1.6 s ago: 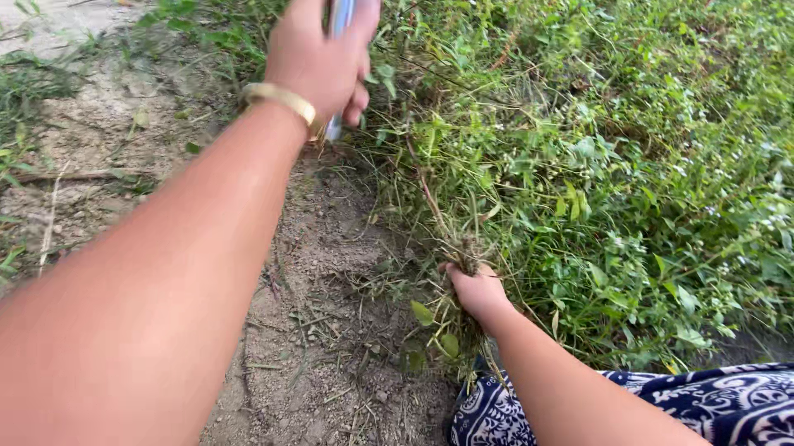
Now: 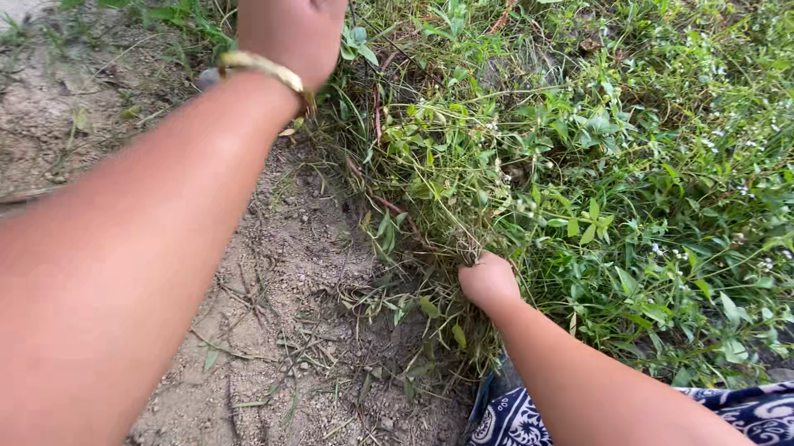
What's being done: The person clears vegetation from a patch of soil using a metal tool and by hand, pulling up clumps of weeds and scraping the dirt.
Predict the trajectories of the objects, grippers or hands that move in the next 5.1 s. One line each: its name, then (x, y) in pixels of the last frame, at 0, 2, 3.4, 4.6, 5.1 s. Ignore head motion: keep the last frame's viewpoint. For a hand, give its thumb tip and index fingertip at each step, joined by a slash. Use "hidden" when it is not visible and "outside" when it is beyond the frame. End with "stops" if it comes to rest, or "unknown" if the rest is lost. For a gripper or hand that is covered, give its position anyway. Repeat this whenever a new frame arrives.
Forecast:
metal weeding tool with flat blade: hidden outside (315, 311) (275, 259) (266, 227)
left hand: outside/(327, 4) outside (289, 375)/(285, 364) (220, 322)/(223, 314) (230, 295)/(225, 288)
right hand: (462, 268)/(474, 266) (468, 114)/(475, 91) (412, 234)/(406, 220) (412, 229)/(409, 221) (391, 201)/(407, 172)

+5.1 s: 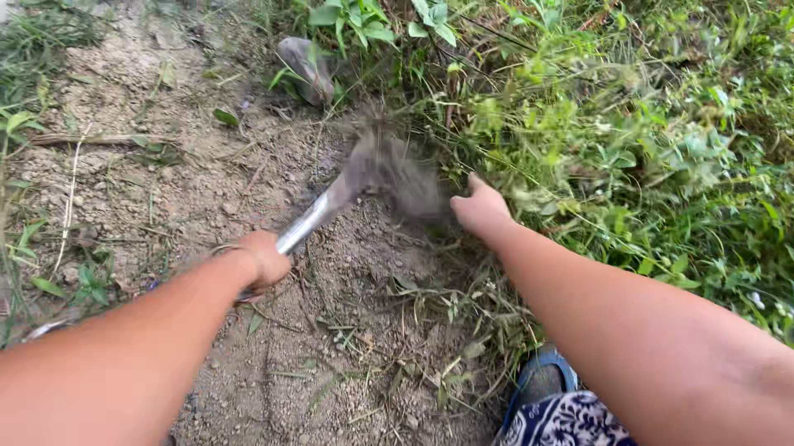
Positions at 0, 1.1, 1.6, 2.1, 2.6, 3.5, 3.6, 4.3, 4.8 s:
metal weeding tool with flat blade: (325, 206) (322, 191) (350, 184) (342, 207) (245, 132) (298, 152) (291, 95) (236, 56) (256, 53)
clump of grass with muddy roots: hidden hidden hidden (405, 133) (382, 145) (401, 168) (412, 170) (452, 191) (442, 184)
left hand: (282, 268)/(277, 259) (289, 255)/(282, 250) (315, 238)/(310, 229) (307, 269)/(299, 264) (274, 215)/(265, 213) (289, 235)/(284, 231) (294, 195)/(286, 186) (269, 163)/(263, 160) (259, 158)/(253, 157)
right hand: (454, 199)/(475, 171) (452, 208)/(455, 192) (442, 195)/(443, 195) (388, 196)/(400, 134) (364, 182)/(384, 159) (396, 180)/(403, 186) (413, 173)/(419, 179) (450, 193)/(461, 208) (440, 188)/(443, 197)

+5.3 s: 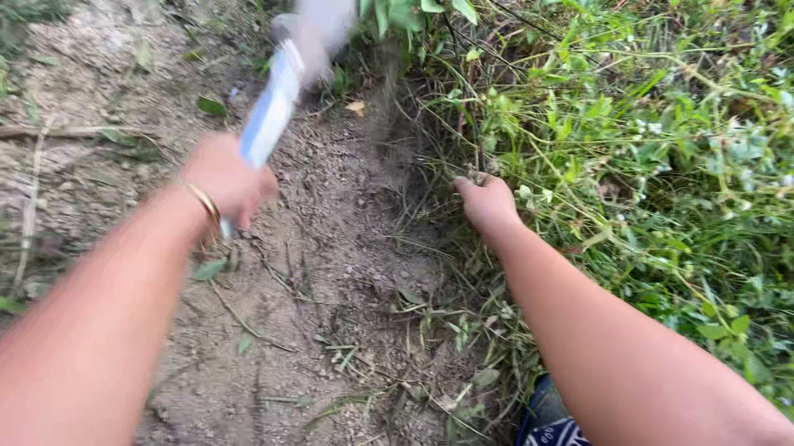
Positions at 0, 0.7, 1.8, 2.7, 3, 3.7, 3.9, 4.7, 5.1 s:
metal weeding tool with flat blade: (285, 77) (329, 209) (250, 211) (245, 205) (255, 194) (268, 186) (265, 187) (259, 190) (269, 203)
clump of grass with muddy roots: (469, 176) (422, 138) (395, 210) (417, 212) (426, 195) (425, 167) (422, 177) (430, 130) (388, 203)
left hand: (272, 187)/(263, 188) (286, 282)/(278, 276) (195, 222)/(228, 204) (210, 209)/(246, 199) (226, 192)/(252, 183) (237, 187)/(266, 180) (238, 186)/(266, 178) (230, 191)/(261, 184) (245, 207)/(260, 205)
right hand: (460, 182)/(466, 186) (417, 175)/(405, 145) (380, 215)/(394, 208) (425, 206)/(415, 201) (420, 184)/(430, 181) (421, 175)/(432, 174) (421, 165)/(420, 171) (422, 133)/(427, 139) (384, 206)/(400, 198)

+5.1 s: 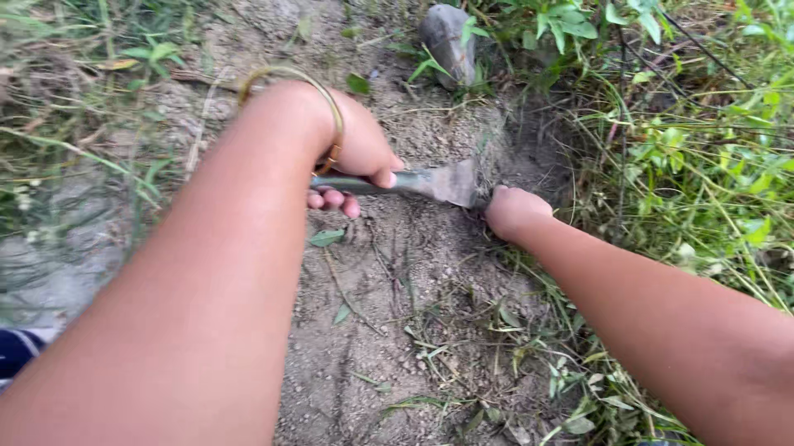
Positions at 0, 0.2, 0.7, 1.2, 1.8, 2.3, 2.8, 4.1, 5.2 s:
metal weeding tool with flat blade: (407, 182) (406, 197) (370, 229) (403, 228) (355, 240) (496, 207) hidden outside (575, 93)
clump of grass with muddy roots: (490, 204) (484, 207) (508, 250) (497, 218) outside hidden hidden hidden hidden
handful of long weed stems: hidden hidden hidden hidden hidden (718, 194) (659, 218) (692, 265) (604, 175)
left hand: (388, 182)/(394, 182) (378, 200)/(401, 190) (326, 288)/(307, 293) (372, 305)/(358, 300) (409, 289)/(400, 320) (481, 293)/(458, 280) unknown
right hand: (486, 207)/(503, 202) (492, 217)/(500, 218) (494, 241)/(501, 245) (494, 238)/(508, 239) outside (672, 248)/(771, 175) (668, 244)/(670, 250) (702, 304)/(686, 297) (593, 188)/(627, 182)

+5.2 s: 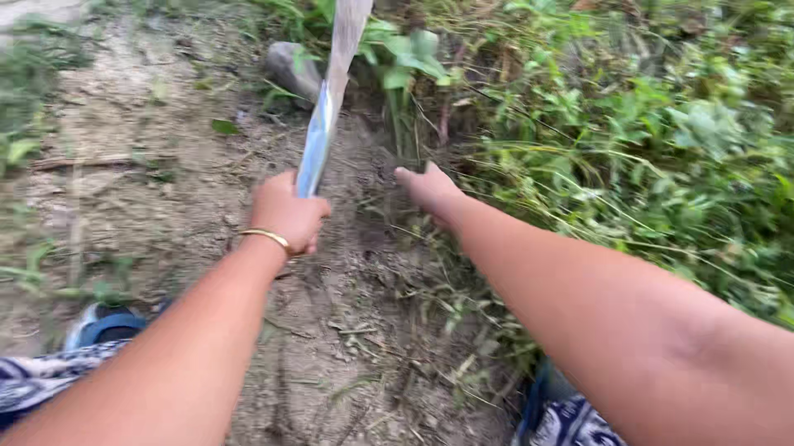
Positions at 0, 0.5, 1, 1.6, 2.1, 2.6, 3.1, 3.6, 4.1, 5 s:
metal weeding tool with flat blade: (325, 105) (224, 113) (328, 190) (322, 159) (328, 109) (351, 183) (375, 153) (341, 37) (335, 30) (398, 174)
tangled bunch of green weeds: hidden hidden hidden hidden hidden (501, 199) (485, 180) (474, 204) (470, 231) (507, 224)
left hand: (326, 209)/(317, 196) (269, 211)/(259, 209) (338, 267)/(327, 271) (310, 207)/(290, 243) (319, 163)/(299, 200) (338, 202)/(320, 216) (363, 199)/(349, 215) (356, 105)/(352, 136) (354, 71)/(358, 107) (375, 210)/(349, 255)
right hand: (404, 167)/(425, 155) (654, 14)/(680, 7) unknown

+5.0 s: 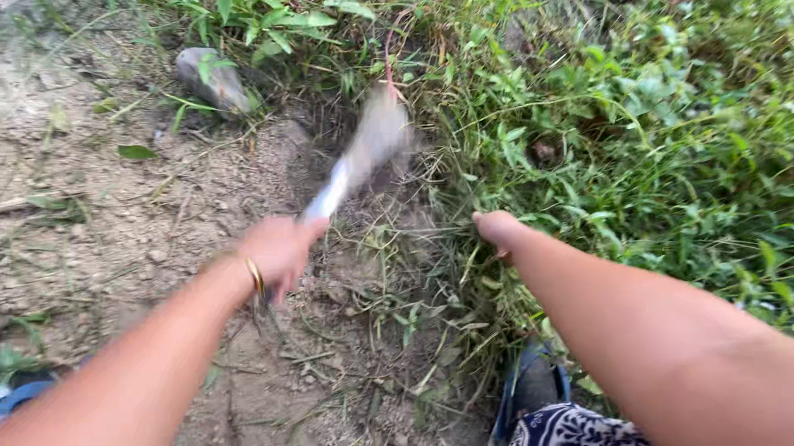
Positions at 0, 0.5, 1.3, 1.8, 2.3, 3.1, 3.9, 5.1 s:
metal weeding tool with flat blade: (344, 177) (349, 248) (304, 56) (330, 149) (266, 53) (391, 241) (354, 48) (305, 69)
tangled bunch of green weeds: (478, 211) (498, 216) (484, 233) (437, 225) (448, 216) (463, 223) (483, 223) (471, 222)
left hand: (322, 219)/(297, 271) (336, 277)/(306, 313) (323, 170)/(303, 176) (310, 241)/(293, 239) (311, 87)/(294, 82) (348, 282)/(346, 264) (349, 169)/(342, 154) (337, 189)/(329, 181)
right hand: (469, 217)/(472, 234) (523, 247)/(525, 236) (562, 94)/(587, 51) (453, 238)/(458, 235) (454, 224)/(466, 230) (461, 233)/(464, 230) (489, 227)/(484, 227) (502, 172)/(511, 149)

